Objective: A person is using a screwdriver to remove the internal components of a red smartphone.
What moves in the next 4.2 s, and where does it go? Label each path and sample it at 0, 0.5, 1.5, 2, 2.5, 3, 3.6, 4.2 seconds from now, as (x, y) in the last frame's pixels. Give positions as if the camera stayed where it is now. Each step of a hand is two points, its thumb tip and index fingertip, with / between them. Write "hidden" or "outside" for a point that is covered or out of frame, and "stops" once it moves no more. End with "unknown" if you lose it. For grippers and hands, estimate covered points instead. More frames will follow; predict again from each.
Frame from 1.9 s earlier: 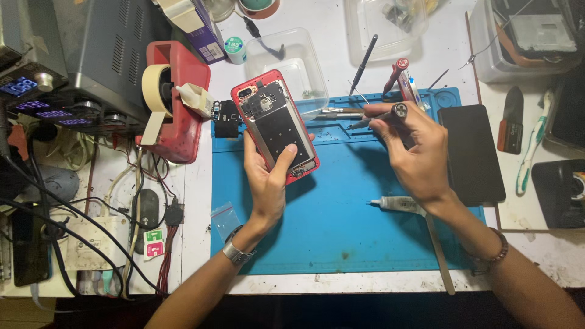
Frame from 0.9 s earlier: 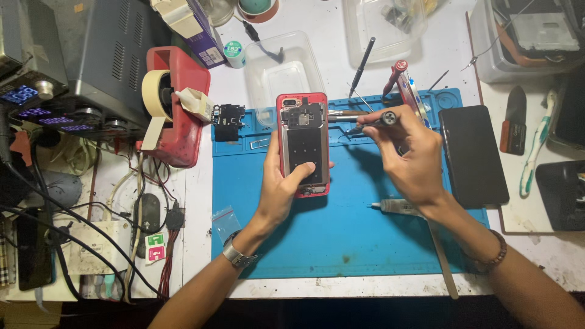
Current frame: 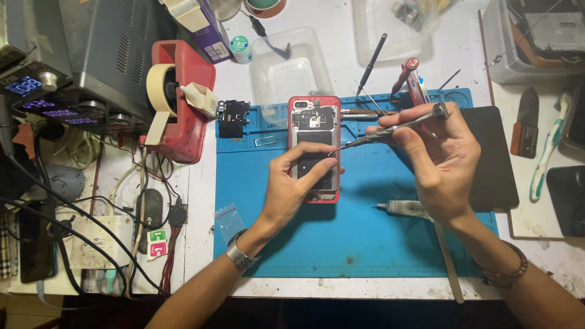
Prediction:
red smartphone with exposed internals: (314, 150) (316, 150) (325, 154) (302, 144) (298, 143) (299, 147) (302, 149) (307, 152)
gray precision screwdriver: (393, 130) (392, 132) (390, 143) (376, 169) (362, 182) (359, 192) (354, 189) (357, 179)
left hand: (333, 162)/(334, 153) (331, 161)/(335, 159) (345, 171)/(343, 170) (321, 154)/(319, 155) (318, 154)/(314, 156) (330, 155)/(326, 152) (330, 158)/(326, 155) (337, 162)/(331, 159)
right hand: (397, 128)/(403, 121) (396, 132)/(401, 124) (384, 141)/(399, 132) (373, 177)/(417, 160) (366, 191)/(394, 190) (348, 197)/(362, 204) (346, 192)/(356, 197) (354, 181)/(366, 170)

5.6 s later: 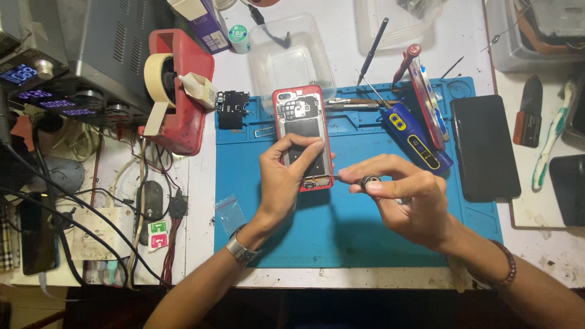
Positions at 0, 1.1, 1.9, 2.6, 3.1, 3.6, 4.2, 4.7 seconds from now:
red smartphone with exposed internals: (303, 138) (333, 154) (333, 151) (307, 140) (309, 144) (307, 144) (312, 147) (319, 148)
gray precision screwdriver: (356, 182) (406, 148) (413, 148) (371, 188) (373, 192) (372, 192) (397, 162) (406, 150)
left hand: (336, 145)/(330, 142) (334, 157)/(341, 163) (337, 159)/(334, 165) (320, 143)/(319, 154) (318, 144)/(316, 153) (316, 142)/(313, 155) (326, 149)/(324, 159) (334, 158)/(336, 156)
right hand: (349, 183)/(361, 189) (416, 143)/(460, 141) (417, 138)/(482, 153) (392, 196)/(362, 185) (403, 209)/(367, 190) (407, 202)/(367, 190) (411, 164)/(467, 167) (420, 144)/(474, 156)

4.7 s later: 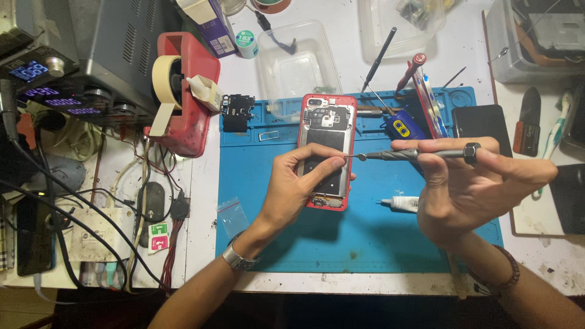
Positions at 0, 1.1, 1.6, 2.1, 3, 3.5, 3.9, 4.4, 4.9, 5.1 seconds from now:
red smartphone with exposed internals: (326, 152) (324, 150) (322, 150) (318, 149) (317, 155) (322, 161) (325, 167) (323, 163) (347, 177) (348, 176)
gray precision screwdriver: (416, 154) (383, 195) (374, 199) (365, 209) (349, 214) (364, 223) (354, 223) (352, 231) (438, 185) (416, 188)
left hand: (341, 162)/(343, 160) (334, 153)/(331, 163) (332, 153)/(329, 163) (342, 154)/(342, 158) (328, 153)/(324, 162) (333, 158)/(326, 166) (346, 162)/(347, 168) (346, 158)/(347, 167) (342, 170)/(345, 182) (340, 167)/(343, 182)
right hand: (429, 149)/(484, 161) (412, 196)/(377, 191) (403, 209)/(363, 196) (359, 223)/(372, 231) (350, 229)/(364, 229) (349, 234)/(385, 235) (347, 228)/(364, 234) (350, 229)/(359, 239) (442, 182)/(463, 186) (412, 188)/(432, 182)

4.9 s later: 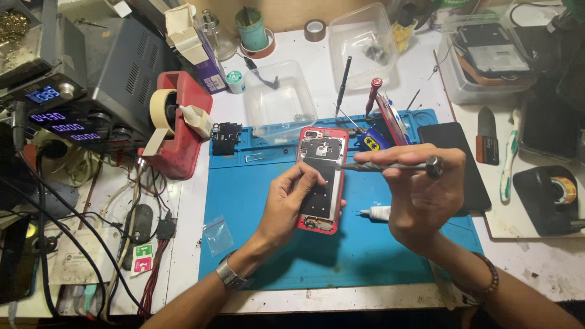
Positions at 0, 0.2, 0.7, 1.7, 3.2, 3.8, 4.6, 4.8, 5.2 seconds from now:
red smartphone with exposed internals: (321, 180) (321, 178) (324, 179) (317, 156) (312, 156) (311, 155) (249, 118) (258, 129) (272, 144)
gray precision screwdriver: (388, 166) (373, 173) (372, 166) (361, 194) (343, 196) (343, 198) (371, 131) (357, 140) (351, 143)
left hand: (315, 172)/(320, 185) (313, 170)/(318, 185) (316, 172)/(318, 189) (311, 189)/(299, 135) (314, 191)/(295, 135) (314, 191)/(293, 134) (257, 143)/(214, 104) (257, 138)/(235, 109) (268, 140)/(240, 100)
right hand: (392, 164)/(408, 164) (370, 175)/(385, 167) (371, 168)/(393, 162) (364, 203)/(401, 201) (343, 202)/(375, 197) (343, 208)/(375, 199) (362, 135)/(362, 129) (350, 143)/(347, 139) (344, 147)/(339, 140)

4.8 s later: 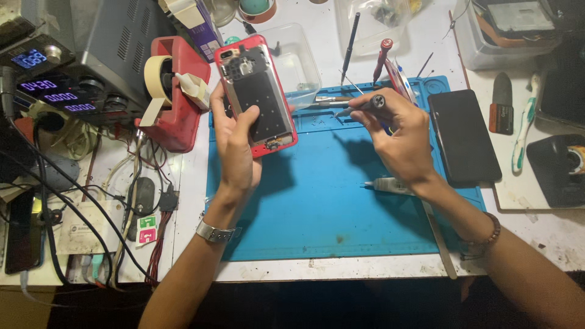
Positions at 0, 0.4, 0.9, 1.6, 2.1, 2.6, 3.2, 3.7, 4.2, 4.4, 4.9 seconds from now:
red smartphone with exposed internals: (257, 97) (272, 112) (295, 126) (303, 126) (306, 129) (307, 122) (287, 110) (288, 109) (288, 109) (287, 108) (283, 106)
gray precision screwdriver: (362, 107) (355, 111) (380, 109) (382, 111) (383, 109) (350, 162) (380, 131) (369, 137) (364, 142) (360, 137) (366, 132)
left hand: (256, 106)/(232, 76) (268, 108)/(237, 64) (316, 133)/(311, 128) (318, 137)/(317, 137) (308, 130)/(294, 93) (310, 159)/(297, 101) (303, 137)/(277, 87) (309, 141)/(281, 91) (311, 140)/(284, 96) (310, 139)/(268, 88) (308, 137)/(265, 89)
right hand: (354, 111)/(351, 106) (348, 116)/(343, 107) (384, 108)/(386, 104) (382, 111)/(384, 107) (382, 111)/(392, 99) (352, 170)/(384, 166) (379, 138)/(418, 125) (367, 145)/(399, 135) (365, 146)/(400, 141) (378, 141)/(384, 132) (378, 138)/(399, 131)

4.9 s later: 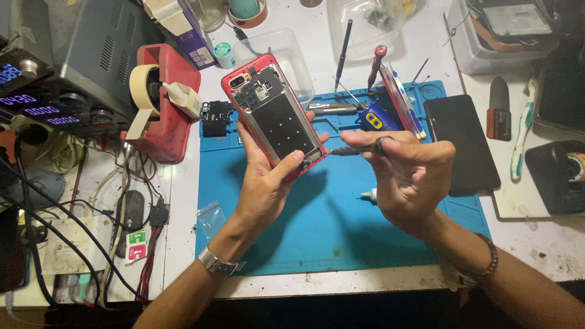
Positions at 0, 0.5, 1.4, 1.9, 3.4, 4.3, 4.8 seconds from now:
red smartphone with exposed internals: (274, 118) (267, 113) (263, 125) (291, 139) (297, 142) stops
gray precision screwdriver: (361, 149) (357, 141) (341, 130) (387, 98) (371, 114) (373, 123) (374, 126)
left hand: (301, 151)/(255, 101) (296, 145)/(258, 102) (272, 134)/(249, 103) (299, 144)/(253, 92) (311, 152)/(316, 148) (310, 150)/(310, 151) (311, 152)/(312, 152)
right hand: (374, 155)/(396, 149) (349, 148)/(390, 125) (337, 136)/(338, 128) (397, 96)/(404, 87) (384, 106)/(389, 103) (386, 117)/(390, 115) (384, 121)/(395, 118)

